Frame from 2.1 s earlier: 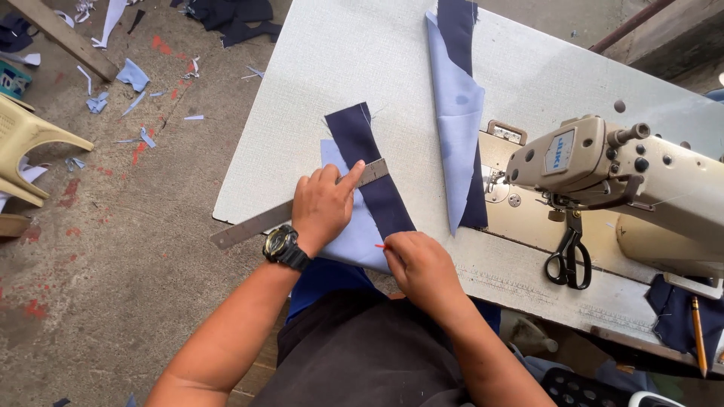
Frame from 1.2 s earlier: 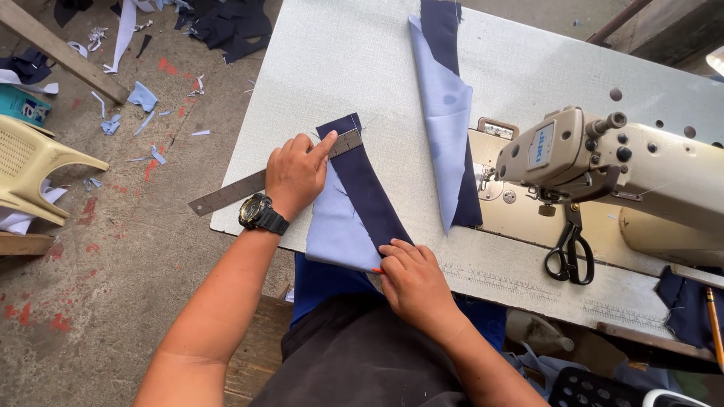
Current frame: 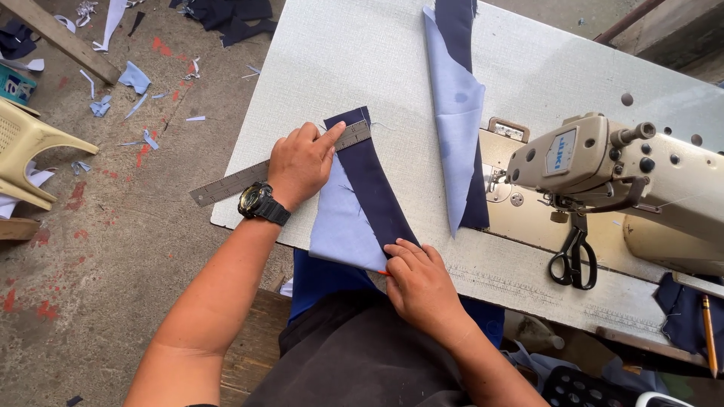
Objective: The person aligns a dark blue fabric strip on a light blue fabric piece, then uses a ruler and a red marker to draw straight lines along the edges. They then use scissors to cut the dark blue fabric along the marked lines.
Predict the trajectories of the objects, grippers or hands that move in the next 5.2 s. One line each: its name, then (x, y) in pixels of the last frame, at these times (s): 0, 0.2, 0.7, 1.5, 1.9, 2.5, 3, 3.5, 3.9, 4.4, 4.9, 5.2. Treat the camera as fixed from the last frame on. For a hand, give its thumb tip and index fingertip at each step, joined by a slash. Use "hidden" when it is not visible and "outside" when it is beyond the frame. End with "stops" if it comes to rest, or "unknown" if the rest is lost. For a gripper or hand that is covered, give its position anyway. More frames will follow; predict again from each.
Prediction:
steel ruler: (282, 164) (281, 163) (281, 164) (278, 161) (280, 155) (353, 245) (472, 251) (403, 253) (395, 238) stops
red tailor's chalk: (384, 272) (382, 272) (376, 171) (358, 135) (390, 254) (398, 318) hidden hidden hidden hidden hidden hidden
light blue fabric piece with navy strip: (362, 206) (362, 206) (362, 206) (362, 206) (362, 206) (362, 206) (363, 198) (350, 163) stops
left hand: (328, 148)/(343, 123) (329, 147)/(343, 123) (330, 148)/(343, 123) (330, 147)/(342, 122) (327, 137)/(338, 111) (337, 186)/(336, 180) (394, 203)/(376, 162) (361, 190)/(357, 159) (383, 209)/(373, 177) (390, 213)/(378, 175) stops
right hand: (389, 276)/(390, 273) (389, 276)/(390, 273) (376, 180)/(379, 177) (360, 143)/(361, 142) (393, 262)/(392, 256) (406, 305)/(383, 311) (476, 337)/(471, 344) (430, 320)/(434, 332) (422, 307)/(417, 313) (437, 310)/(431, 313) stops

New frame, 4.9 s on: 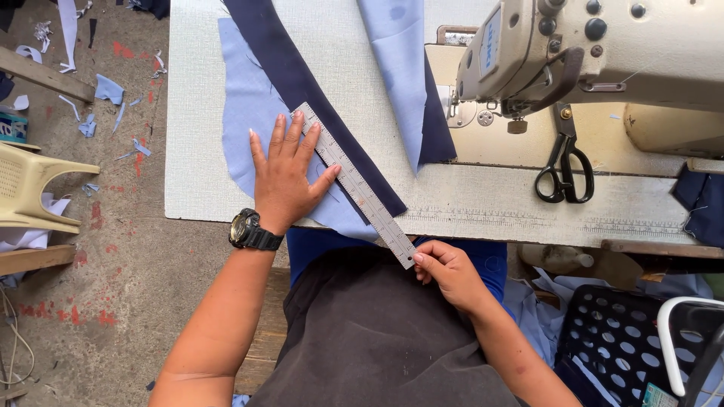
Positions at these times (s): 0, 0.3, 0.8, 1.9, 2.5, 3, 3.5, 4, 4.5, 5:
steel ruler: (355, 185) (355, 187) (354, 186) (353, 189) (351, 187) (378, 209) (352, 196) (346, 192) stops
light blue fabric piece with navy strip: (295, 114) (295, 114) (295, 114) (295, 114) (295, 114) (303, 142) (320, 162) (316, 157) stops
left hand: (339, 167)/(317, 127) (338, 168)/(317, 128) (338, 169)/(318, 129) (338, 172)/(316, 129) (338, 172)/(316, 130) (324, 176)/(301, 136) (338, 189)/(312, 148) (340, 186)/(310, 147) (340, 186)/(312, 146) (344, 194)/(311, 146)
right hand: (416, 255)/(412, 260) (416, 257)/(412, 261) (413, 261)/(409, 265) (334, 129)/(333, 117) (407, 238)/(401, 227) (428, 274)/(428, 287) (399, 263)/(397, 272) (400, 263)/(396, 264) stops

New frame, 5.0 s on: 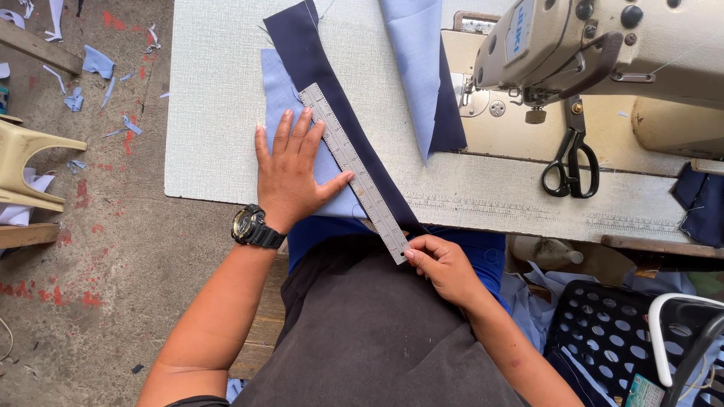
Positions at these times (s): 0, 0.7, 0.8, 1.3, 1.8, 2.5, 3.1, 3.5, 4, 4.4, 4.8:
steel ruler: (355, 173) (358, 175) (358, 176) (360, 177) (346, 159) (326, 127) (329, 127) (329, 128) (330, 131) (341, 155) (407, 187)
red tailor's chalk: hidden (329, 89) (330, 91) (361, 154) (394, 221) (388, 196) (332, 108) (313, 74) (341, 125) hidden hidden
light blue fabric piece with navy strip: (324, 136) (324, 136) (324, 136) (324, 136) (327, 148) (319, 143) (319, 143) (319, 143) (319, 143) (319, 143) (330, 170)
left hand: (354, 177)/(321, 126) (352, 178)/(319, 127) (351, 178)/(318, 128) (353, 180)/(320, 132) (350, 164)/(309, 110) (325, 130)/(290, 68) (324, 130)/(291, 69) (322, 129)/(291, 71) (323, 133)/(290, 72) (337, 155)/(305, 97) (352, 176)/(327, 134)
right hand: (408, 250)/(404, 252) (332, 98)/(333, 81) (331, 98)/(332, 83) (427, 249)/(416, 236) (395, 236)/(388, 227) (389, 213)/(380, 201) (333, 117)/(331, 99) (312, 77)/(308, 65) (343, 112)/(338, 103) (385, 237)/(391, 252) (481, 263)/(479, 274)

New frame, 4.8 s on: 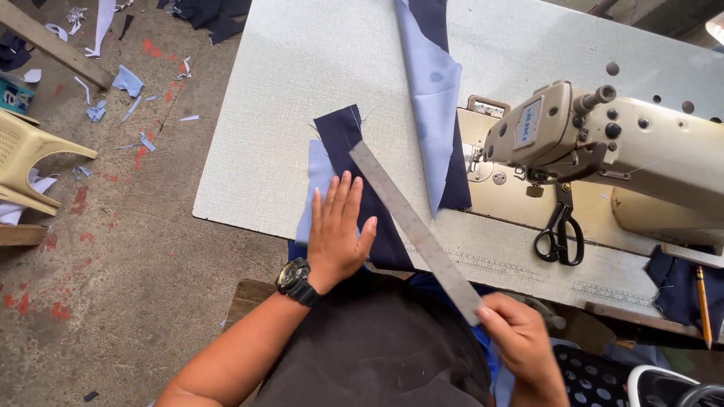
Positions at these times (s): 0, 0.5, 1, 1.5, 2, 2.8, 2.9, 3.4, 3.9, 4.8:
steel ruler: (419, 233) (627, 324) (614, 221) (602, 217) (602, 217) (602, 217) (602, 217) (602, 217) (601, 210) (593, 308)
light blue fabric piece with navy strip: (356, 209) (341, 130) (335, 121) (309, 52) (485, 68) (456, 66) stops
spotted light blue fabric piece with navy strip: (436, 93) (436, 93) (436, 93) (433, 142) (437, 197) (373, 215) (375, 213) (377, 219) (349, 190) (327, 148)
left hand: (374, 217)/(358, 178) (387, 116)/(365, 69) (423, 221)/(415, 178) (358, 88)/(325, 59) (485, 111)/(474, 104) (357, 219)/(351, 198) (360, 213)/(356, 192) (378, 234)/(369, 213) (359, 185)/(337, 157) (374, 200)/(366, 163)
right hand: (483, 311)/(481, 322) outside (628, 278)/(629, 285) (432, 254)/(429, 240) (430, 293)/(425, 286) (483, 260)/(481, 241) (466, 253)/(466, 236) (452, 248)/(456, 227) (584, 224)/(603, 229) (567, 350)/(571, 346)

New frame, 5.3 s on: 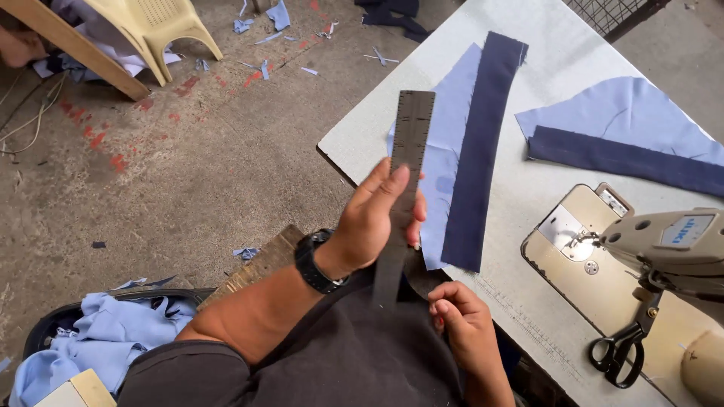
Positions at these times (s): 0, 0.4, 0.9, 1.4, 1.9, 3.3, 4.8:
steel ruler: (403, 198) (385, 211) (397, 237) (406, 231) (404, 224) (399, 231) (412, 196)
red tailor's chalk: hidden (494, 300) (545, 278) (543, 278) (514, 270) (503, 267) (528, 271)
left hand: (404, 170)/(421, 182) (409, 207)/(388, 215) (435, 243)/(454, 223) (444, 243)/(466, 229) (445, 236)/(466, 222) (440, 246)/(461, 232) (453, 207)/(474, 191)
right hand: (437, 300)/(431, 300) (490, 306)/(499, 287) (546, 279)/(553, 275) (545, 279)/(553, 268) (508, 268)/(514, 265) (498, 276)/(509, 264) (524, 273)/(526, 275)

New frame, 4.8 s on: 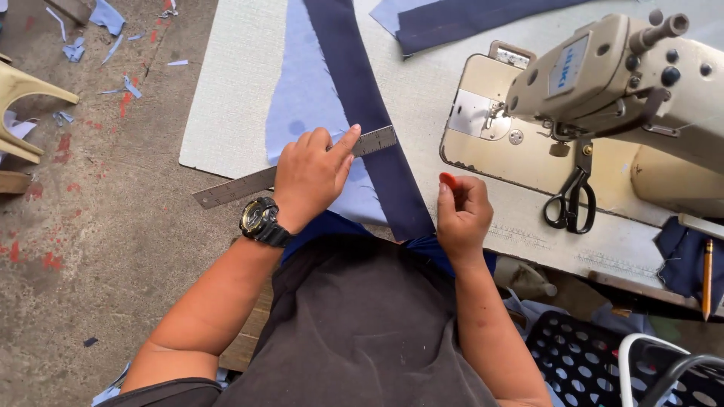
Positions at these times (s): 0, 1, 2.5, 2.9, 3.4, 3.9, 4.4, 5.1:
steel ruler: (296, 168) (299, 166) (284, 156) (280, 157) (280, 159) (277, 157) (268, 131) (266, 131)
red tailor's chalk: (449, 180) (393, 147) (383, 200) (372, 131) (374, 142) (379, 222) (379, 224) (357, 109)
spotted light blue fabric piece with navy strip: (345, 119) (345, 119) (345, 119) (345, 119) (345, 119) (347, 170) stops
left hand: (348, 155)/(359, 128) (353, 153)/(359, 127) (338, 139)/(341, 115) (336, 139)/(341, 113) (335, 141)/(341, 114) (330, 139)/(334, 112) (322, 117)/(329, 91) (320, 116)/(327, 90)
right hand: (447, 184)/(449, 185) (393, 154)/(395, 137) (389, 204)/(390, 202) (373, 135)/(374, 120) (378, 150)/(377, 142) (384, 228)/(388, 225) (386, 230)/(388, 226) (357, 113)/(358, 102)

